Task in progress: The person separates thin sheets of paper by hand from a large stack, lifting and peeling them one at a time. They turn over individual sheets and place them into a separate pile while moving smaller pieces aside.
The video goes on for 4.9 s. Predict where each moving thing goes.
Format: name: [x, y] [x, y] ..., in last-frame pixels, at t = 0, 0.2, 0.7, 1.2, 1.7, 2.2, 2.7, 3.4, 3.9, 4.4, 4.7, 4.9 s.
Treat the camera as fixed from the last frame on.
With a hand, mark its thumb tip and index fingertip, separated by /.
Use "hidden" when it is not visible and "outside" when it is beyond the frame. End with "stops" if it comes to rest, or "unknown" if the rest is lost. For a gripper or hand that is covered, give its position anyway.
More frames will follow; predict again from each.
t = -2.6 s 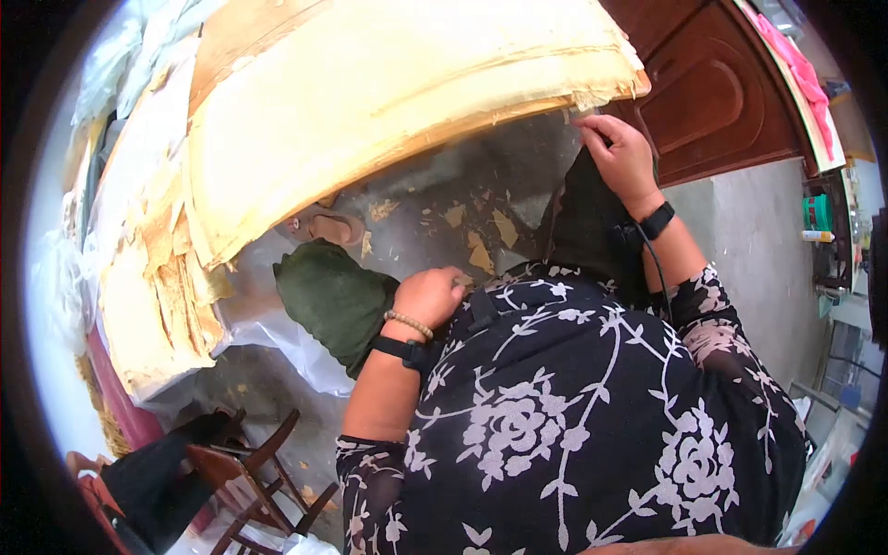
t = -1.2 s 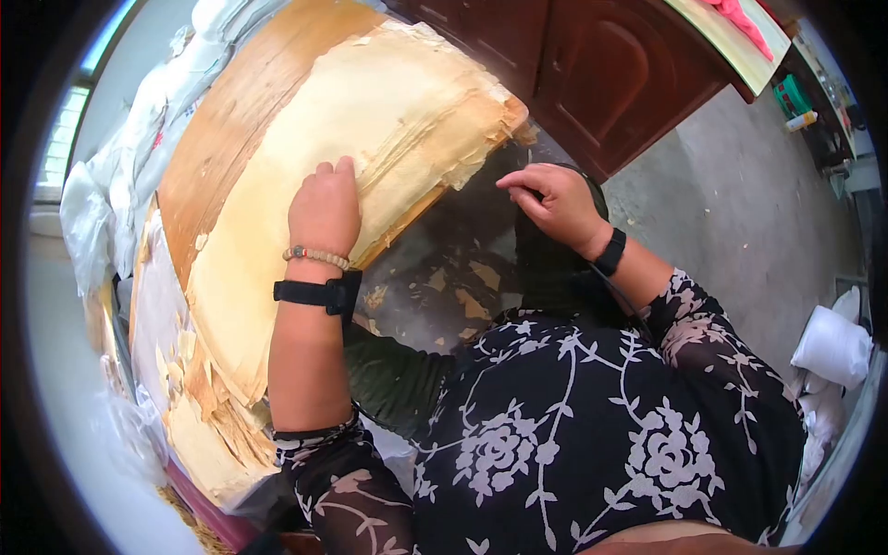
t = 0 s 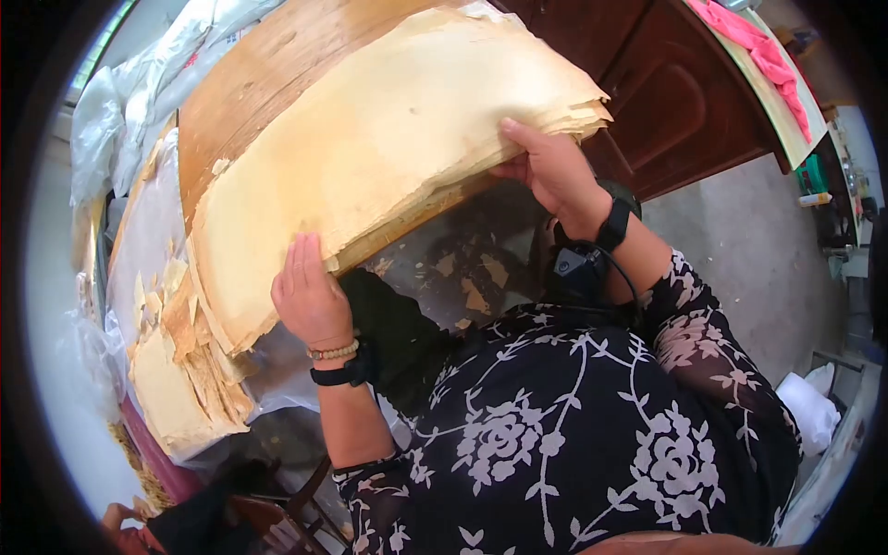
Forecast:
large stack of thin yellow paper: [388, 146] [374, 157] [358, 165] [380, 154] [322, 184] stops
batch of long ragged paper sheets: hidden hidden hidden hidden [167, 409] [167, 409] [162, 405] [146, 407] [179, 384] [161, 334] [183, 341] [181, 347]
left hand: [321, 269]/[317, 234] [321, 280]/[314, 247] [286, 315]/[276, 289] [289, 308]/[281, 286] [348, 331]/[338, 311] [336, 342]/[318, 326] [200, 394]/[187, 394] [158, 399]/[156, 397] [236, 394]/[212, 377] [210, 395]/[196, 385] [224, 369]/[208, 355] [220, 370]/[207, 354]
right hand: [509, 119]/[498, 114] [526, 133]/[515, 129] [543, 129]/[534, 106] [532, 138]/[525, 114] [533, 112]/[530, 104] [538, 109]/[532, 100] [550, 105]/[536, 101] [548, 102]/[538, 98] [540, 106]/[534, 99] [513, 117]/[517, 105] [509, 110]/[513, 98] [505, 124]/[507, 102]

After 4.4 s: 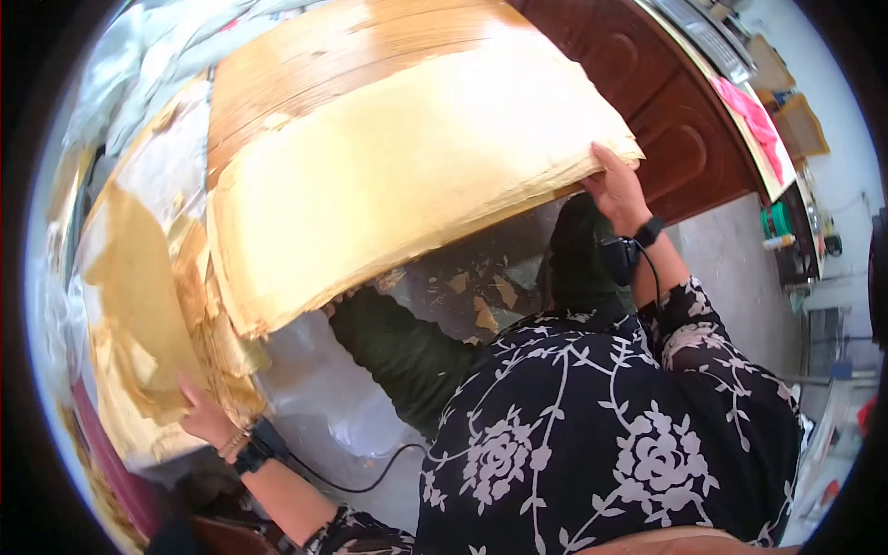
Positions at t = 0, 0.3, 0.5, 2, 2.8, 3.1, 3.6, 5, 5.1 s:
batch of long ragged paper sheets: [146, 305] [185, 312] [181, 321] [349, 156] [463, 125] [455, 157] [431, 152] hidden hidden
left hand: [197, 392]/[179, 377] [234, 357]/[216, 336] [229, 358]/[214, 335] [408, 168]/[426, 125] [554, 130]/[551, 122] [587, 182]/[590, 162] [357, 301]/[348, 262] [439, 142]/[415, 136] [465, 133]/[413, 130]
right hand: [594, 147]/[591, 138] [597, 140]/[593, 132] [592, 150]/[590, 134] [569, 136]/[554, 134] [564, 158]/[542, 166] [610, 171]/[589, 171] [578, 187]/[571, 201] [538, 146]/[516, 154] [539, 151]/[519, 163]

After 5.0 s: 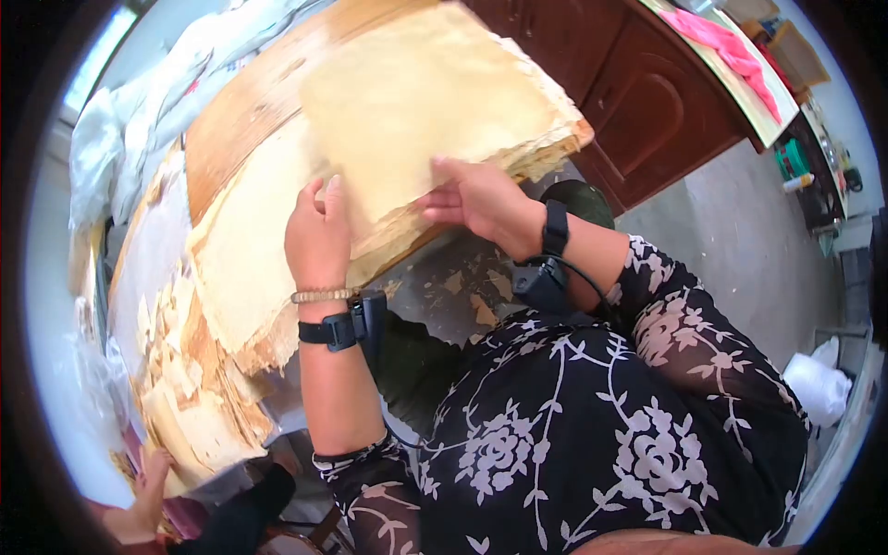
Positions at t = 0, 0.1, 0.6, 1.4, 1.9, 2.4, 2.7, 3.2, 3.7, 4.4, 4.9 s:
thin yellow paper sheet: [409, 118] [424, 123] [428, 109] [412, 100] [364, 172] [345, 178] [368, 168] [342, 161] [348, 173] [366, 178] [362, 178]
left hand: [336, 186]/[323, 181] [361, 166]/[324, 175] [349, 114]/[351, 124] [305, 113]/[309, 120] [339, 232]/[302, 181] [411, 200]/[410, 167] [436, 255]/[432, 201] [301, 224]/[310, 220] [304, 215]/[299, 217] [324, 266]/[318, 256] [295, 204]/[287, 238]
right hand: [439, 154]/[424, 167] [445, 158]/[431, 174] [427, 202]/[413, 231] [409, 162]/[398, 140] [470, 120]/[470, 117] [476, 164]/[483, 191] [439, 240]/[446, 260] [417, 134]/[412, 76] [395, 149]/[375, 107] [443, 153]/[427, 145] [425, 128]/[436, 114]

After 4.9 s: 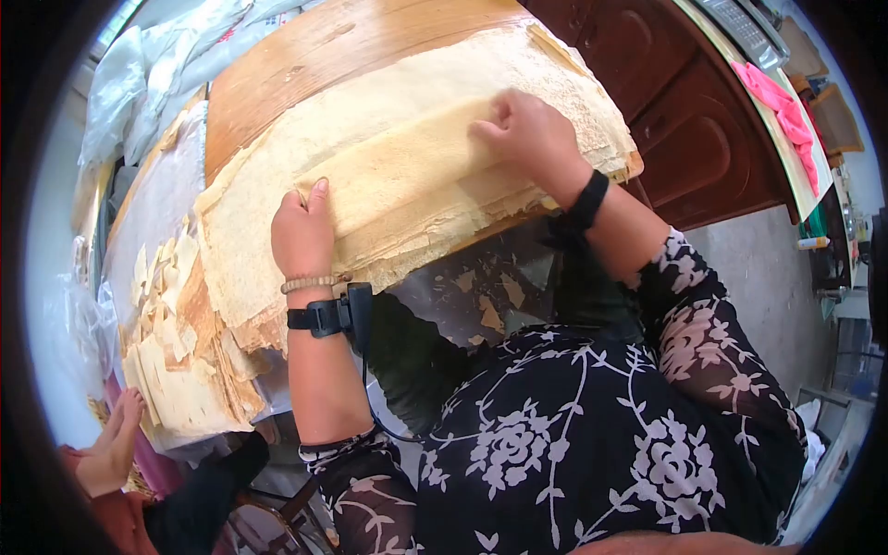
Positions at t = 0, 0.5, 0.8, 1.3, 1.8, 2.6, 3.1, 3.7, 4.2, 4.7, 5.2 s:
thin yellow paper sheet: [402, 166] [404, 168] [393, 146] [257, 98] stops
thin yellow paper sheet: hidden hidden hidden hidden hidden hidden hidden hidden [453, 145] [487, 121] [396, 68]
left hand: [326, 183]/[310, 217] [357, 179]/[352, 144] [342, 161]/[335, 156] [253, 121]/[237, 114] [224, 331]/[226, 313] [244, 318]/[238, 301] [234, 316]/[242, 309] [256, 308]/[259, 304] [498, 200]/[502, 180] [553, 150]/[548, 144] [407, 107]/[416, 113]
right hand: [482, 129]/[495, 115] [409, 193]/[395, 153] [468, 132]/[458, 83] [499, 169]/[482, 143] [407, 253]/[379, 225] [307, 285]/[299, 260] [316, 260]/[307, 235] [324, 251]/[316, 234] [569, 206]/[554, 179] [605, 182]/[580, 161] [537, 162]/[534, 155]

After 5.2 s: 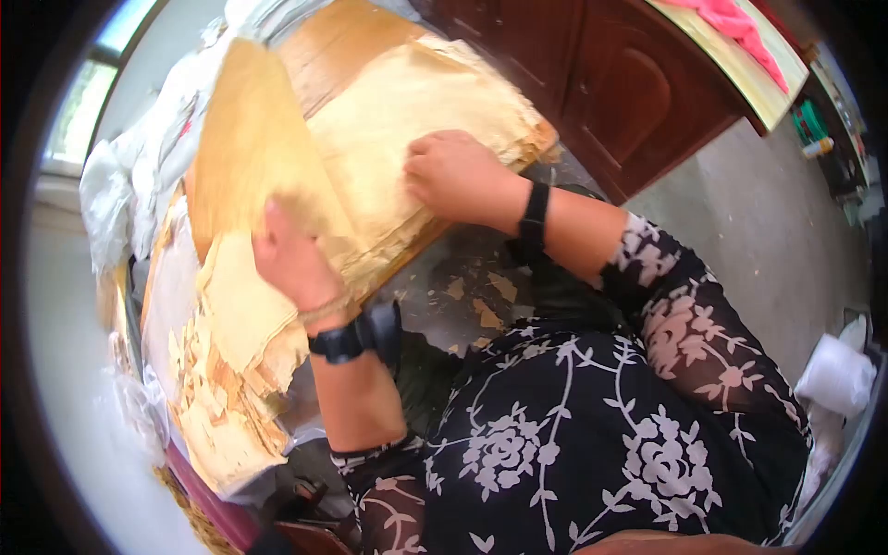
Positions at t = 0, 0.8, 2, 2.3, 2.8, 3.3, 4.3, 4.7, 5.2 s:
thin yellow paper sheet: [264, 166] [238, 260] [269, 237] [346, 235] [281, 230] [308, 252] [275, 164] [303, 262] [309, 268]
left hand: [271, 202]/[287, 197] [279, 281]/[243, 275] [300, 276]/[289, 248] [354, 293]/[349, 260] [295, 298]/[298, 281] [316, 306]/[335, 281] [329, 308]/[344, 289] [350, 323]/[315, 287] [309, 356]/[304, 328]
right hand: [421, 184]/[420, 176] [268, 253]/[279, 244] [311, 193]/[301, 205] [423, 219]/[420, 207] [345, 229]/[347, 220] [344, 264]/[350, 263] [331, 204]/[319, 190] [355, 280]/[329, 279] [395, 243]/[369, 249]

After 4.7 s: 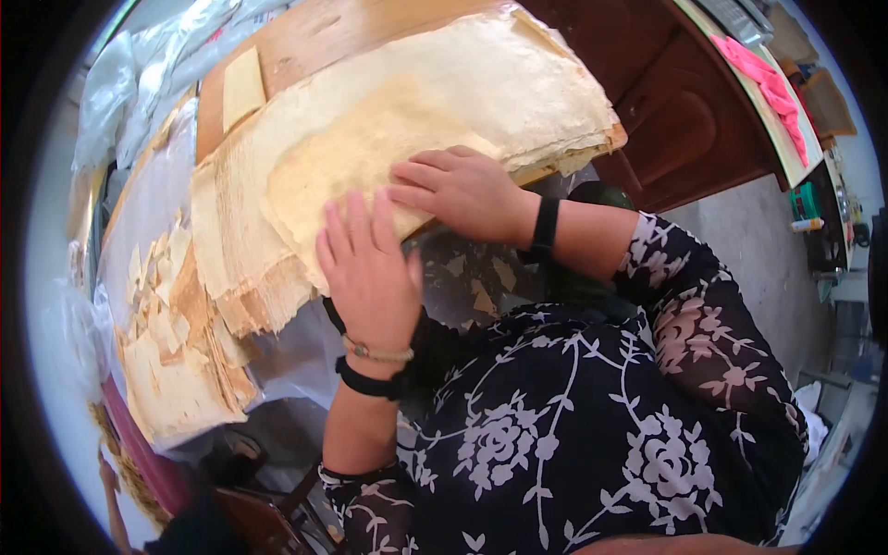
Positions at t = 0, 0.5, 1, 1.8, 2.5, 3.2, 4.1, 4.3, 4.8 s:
thin yellow paper sheet: [375, 166] [376, 178] [379, 190] [389, 192] [368, 193] [388, 175] [291, 59] [286, 67] [286, 67]
left hand: [409, 252]/[392, 194] [337, 284]/[345, 247] [339, 288]/[345, 242] [336, 262]/[335, 244] [305, 246]/[281, 246] [359, 204]/[331, 173] [272, 56]/[250, 55] [236, 97]/[227, 94] [252, 307]/[246, 290]
right hand: [428, 205]/[397, 196] [484, 179]/[459, 176] [491, 159]/[467, 157] [465, 163]/[454, 151] [386, 217]/[363, 176] [449, 171]/[426, 144] [460, 150]/[446, 125] [455, 157]/[441, 129] [339, 235]/[326, 207]

